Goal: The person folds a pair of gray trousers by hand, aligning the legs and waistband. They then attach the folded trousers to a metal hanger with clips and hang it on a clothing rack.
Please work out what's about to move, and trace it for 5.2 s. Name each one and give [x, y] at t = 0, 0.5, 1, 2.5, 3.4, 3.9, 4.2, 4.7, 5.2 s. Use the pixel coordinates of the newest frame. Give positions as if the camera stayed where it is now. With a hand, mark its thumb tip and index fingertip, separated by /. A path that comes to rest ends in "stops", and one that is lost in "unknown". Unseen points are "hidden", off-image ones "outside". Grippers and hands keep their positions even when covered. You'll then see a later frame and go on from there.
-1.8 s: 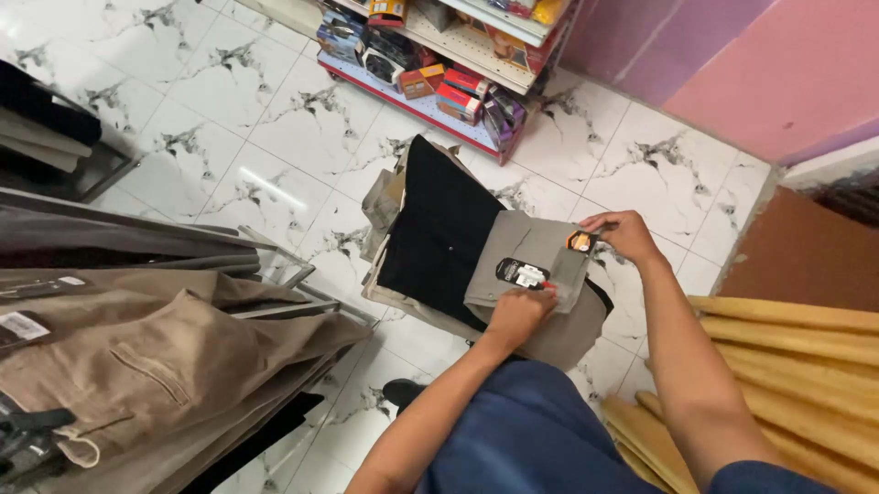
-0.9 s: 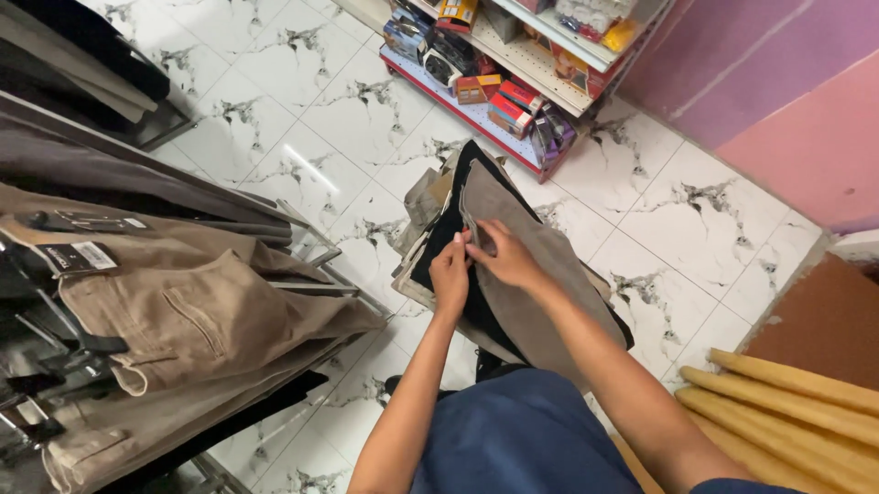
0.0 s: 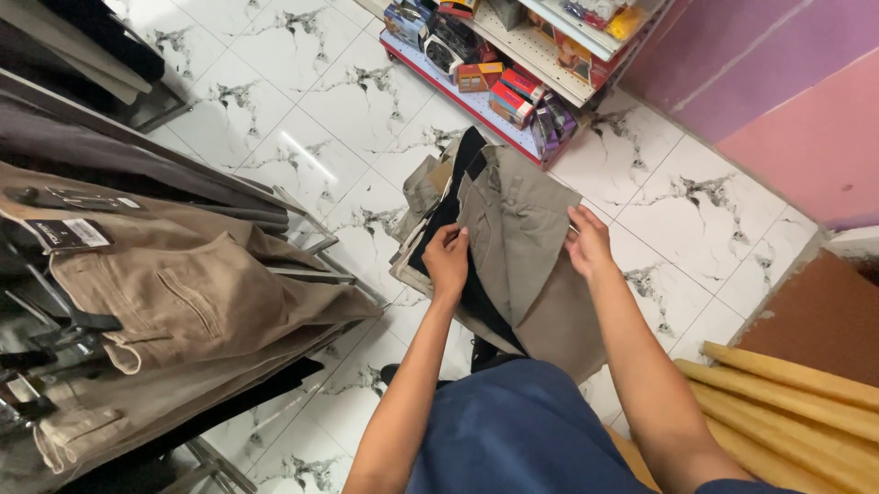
gray trousers: [533, 261] [530, 254] [557, 282] [554, 413] outside outside outside outside outside
left hand: [462, 230]/[459, 224] [457, 218]/[458, 221] [517, 251]/[519, 234] [490, 375]/[497, 367] outside outside outside outside outside
right hand: [568, 208]/[571, 206] [472, 230]/[465, 214] [561, 220]/[581, 173] [621, 438]/[625, 438] [436, 468]/[461, 478] outside outside outside outside

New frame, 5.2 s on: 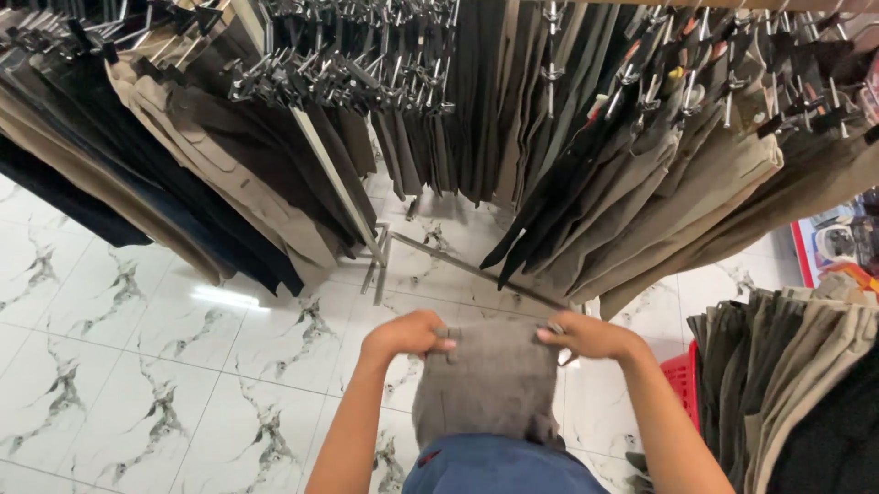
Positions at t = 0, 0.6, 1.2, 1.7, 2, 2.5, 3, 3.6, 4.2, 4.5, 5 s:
gray trousers: [488, 377] [495, 245] [490, 371] [487, 279] [504, 254] [515, 290] [480, 324] [505, 329] [509, 249] [481, 270] [475, 377]
left hand: [455, 348]/[444, 351] [469, 322]/[483, 312] [433, 332]/[431, 325] [504, 314]/[504, 282] [538, 319]/[508, 265] [482, 272]/[492, 252] [456, 283]/[457, 231] [460, 331]/[471, 284] [462, 203]/[478, 189] [430, 351]/[463, 332] [451, 361]/[449, 341]
right hand: [540, 335]/[554, 349] [563, 310]/[546, 298] [535, 335]/[534, 331] [514, 301]/[518, 295] [541, 289]/[512, 276] [558, 286]/[570, 253] [565, 277]/[579, 290] [568, 336]/[550, 345] [582, 221]/[570, 200] [550, 356]/[518, 341] [523, 342]/[520, 352]

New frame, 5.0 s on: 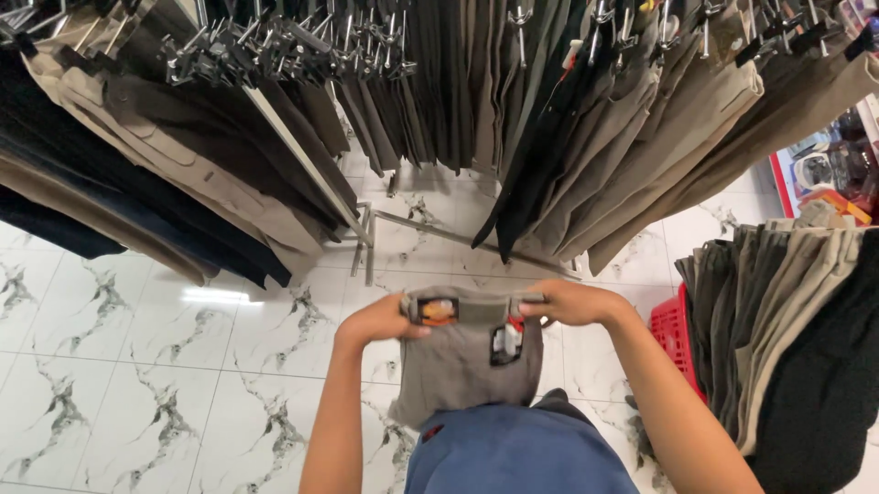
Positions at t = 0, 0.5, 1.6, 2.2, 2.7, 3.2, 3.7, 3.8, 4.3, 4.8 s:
gray trousers: [470, 350] [483, 254] [478, 266] [505, 256] [484, 268] [479, 286] [463, 222] [460, 226] [465, 273] [470, 265]
left hand: [443, 338]/[440, 317] [454, 276]/[459, 267] [501, 316]/[468, 275] [488, 272]/[483, 263] [361, 232]/[355, 222] [351, 290]/[351, 295] [346, 181]/[339, 180] [354, 216]/[351, 220] [352, 208]/[344, 221] [366, 223]/[364, 220]
right hand: [514, 310]/[512, 320] [553, 257]/[543, 253] [480, 269]/[470, 289] [520, 261]/[508, 261] [606, 226]/[597, 222] [616, 286]/[654, 297] [590, 174]/[572, 172] [587, 225]/[566, 222] [587, 193]/[581, 191] [592, 206]/[584, 215]

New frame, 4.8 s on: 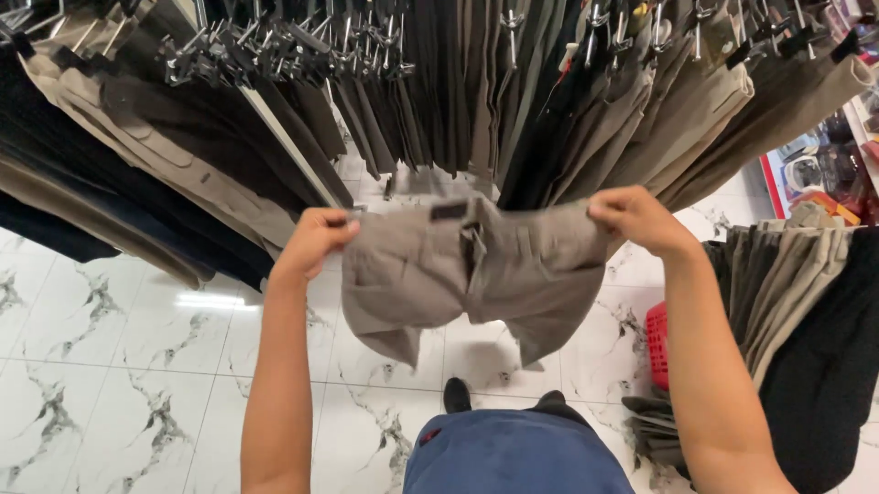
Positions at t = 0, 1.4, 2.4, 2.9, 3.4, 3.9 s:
gray trousers: [470, 268] [481, 210] [476, 268] [476, 270] [483, 279] [501, 252]
left hand: [365, 226]/[364, 222] [494, 229]/[494, 214] [428, 241]/[366, 182] [454, 263]/[430, 214] [479, 249]/[476, 243] [465, 217]/[460, 220]
right hand: [590, 209]/[582, 218] [497, 219]/[501, 211] [526, 221]/[520, 219] [542, 223]/[543, 210] [506, 237]/[512, 232] [546, 209]/[549, 202]

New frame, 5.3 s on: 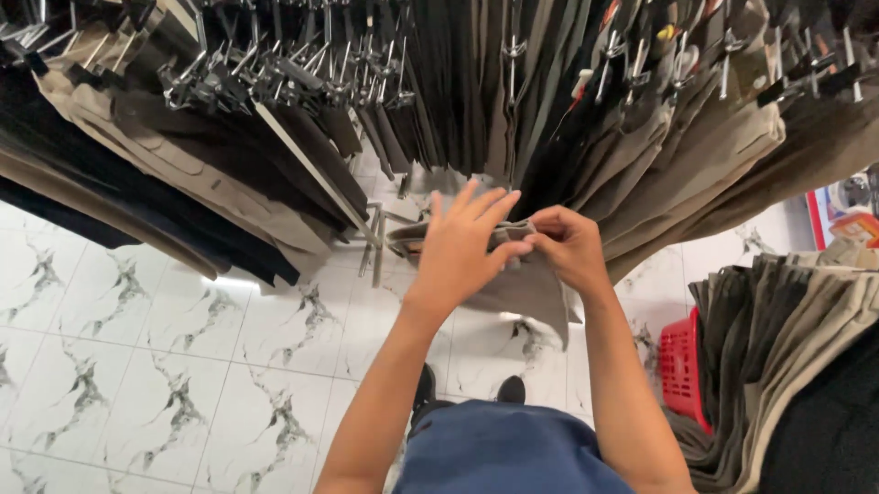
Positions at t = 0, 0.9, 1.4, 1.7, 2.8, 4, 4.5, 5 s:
gray trousers: [519, 281] [462, 248] [440, 254] [434, 238] [413, 268] [397, 273] [416, 265] [437, 271]
left hand: [527, 247]/[521, 193] [457, 194]/[455, 186] [365, 221]/[369, 206] [403, 211]/[411, 202] [364, 213]/[384, 226] [271, 236]/[274, 231] [291, 221]/[297, 223] [330, 242]/[342, 250]
right hand: [521, 237]/[528, 222] [498, 254]/[498, 246] [499, 245]/[503, 240] [459, 236]/[464, 231] [478, 308]/[480, 293] [548, 264]/[536, 251] [562, 252]/[555, 239] [561, 291]/[564, 282]

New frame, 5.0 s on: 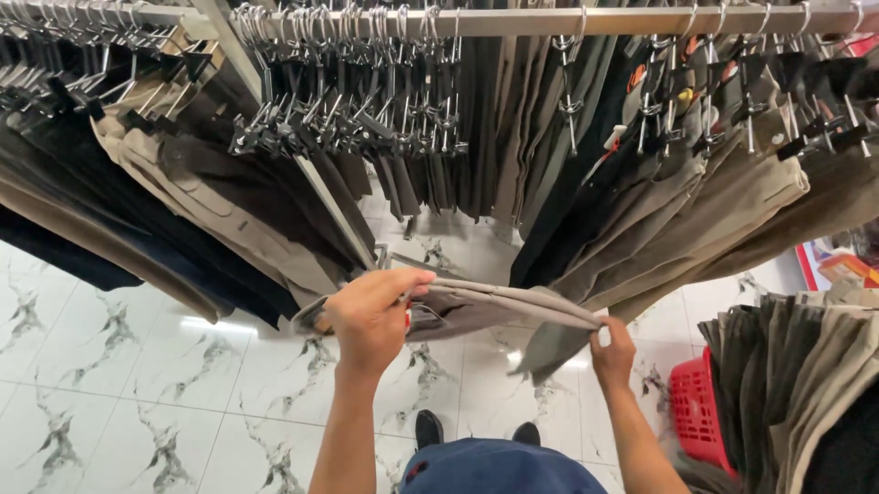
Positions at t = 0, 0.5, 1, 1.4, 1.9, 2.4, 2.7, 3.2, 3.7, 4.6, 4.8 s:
gray trousers: [488, 309] [482, 336] [472, 338] [412, 314] [375, 324] [439, 302] [451, 319] [446, 328] [472, 325] [489, 356] [497, 322]
left hand: [415, 278]/[433, 286] [440, 281]/[469, 293] [421, 278]/[450, 290] [293, 280]/[307, 283] [149, 295]/[148, 283] [299, 269]/[305, 267] [187, 296]/[193, 286] [168, 317]/[171, 310] [178, 315]/[178, 305] [216, 309]/[216, 303] [214, 294]/[217, 288]
right hand: [595, 328]/[598, 319] [548, 359]/[544, 335] [532, 367]/[527, 360] [598, 351]/[596, 339] [665, 334]/[653, 324] [617, 306]/[596, 301] [737, 306]/[726, 300] [758, 326]/[746, 317] [800, 320]/[797, 323] [807, 349]/[791, 320] [806, 329]/[795, 304]

